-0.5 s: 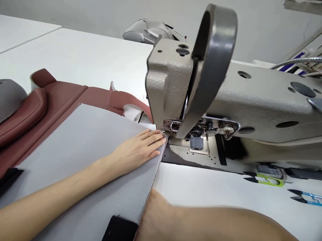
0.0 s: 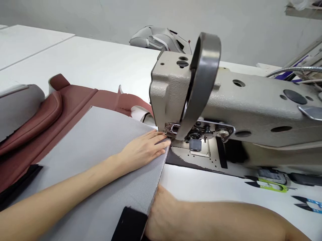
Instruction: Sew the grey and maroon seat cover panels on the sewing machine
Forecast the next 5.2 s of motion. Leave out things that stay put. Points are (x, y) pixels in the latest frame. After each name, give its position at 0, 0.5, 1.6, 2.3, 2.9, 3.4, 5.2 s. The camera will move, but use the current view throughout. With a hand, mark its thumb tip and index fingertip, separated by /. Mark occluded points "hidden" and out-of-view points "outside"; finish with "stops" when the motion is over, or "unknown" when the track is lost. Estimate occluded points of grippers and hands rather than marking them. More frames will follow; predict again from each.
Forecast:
grey and maroon seat cover: (83, 151) (83, 152) (81, 162) (83, 158) (79, 177) (89, 169) (56, 194)
left hand: (165, 149)/(168, 144) (165, 152)/(169, 144) (165, 154)/(169, 145) (165, 149)/(168, 141) (156, 185)/(165, 163) (164, 176)/(168, 156) unknown
right hand: (141, 216)/(140, 222) (138, 222)/(137, 223) (188, 139)/(184, 148) (164, 201)/(160, 197) (132, 232)/(125, 221) (144, 220)/(136, 211) (163, 185)/(161, 183)

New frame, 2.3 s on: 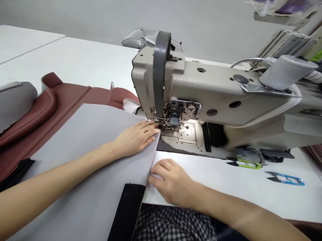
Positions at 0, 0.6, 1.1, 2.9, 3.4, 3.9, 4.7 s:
grey and maroon seat cover: (78, 144) (75, 157) (84, 152) (55, 172) outside (50, 152) (77, 150)
left hand: (155, 137)/(159, 131) (147, 166)/(155, 149) (153, 160)/(158, 144) unknown
right hand: (154, 180)/(151, 178) (125, 206)/(119, 200) (136, 197)/(129, 191) (153, 167)/(152, 167) (135, 169)/(132, 172) (133, 187)/(133, 187) (137, 189)/(137, 189)

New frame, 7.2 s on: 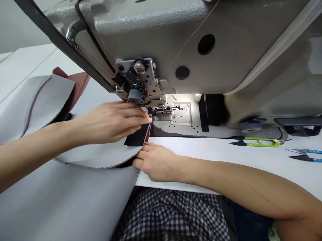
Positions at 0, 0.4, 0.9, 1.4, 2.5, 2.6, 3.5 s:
grey and maroon seat cover: (70, 147) (76, 140) (72, 141) (82, 138) (80, 143) (75, 143) (68, 146)
left hand: (139, 126)/(150, 122) (138, 132)/(149, 128) (153, 137)/(145, 128) (147, 129)/(145, 124) (149, 124)/(146, 124) (148, 125)/(146, 126) (141, 135)/(149, 128)
right hand: (140, 167)/(137, 166) (139, 170)/(138, 170) (137, 170)/(137, 171) (138, 169)/(139, 172) (139, 169)/(140, 172) stops

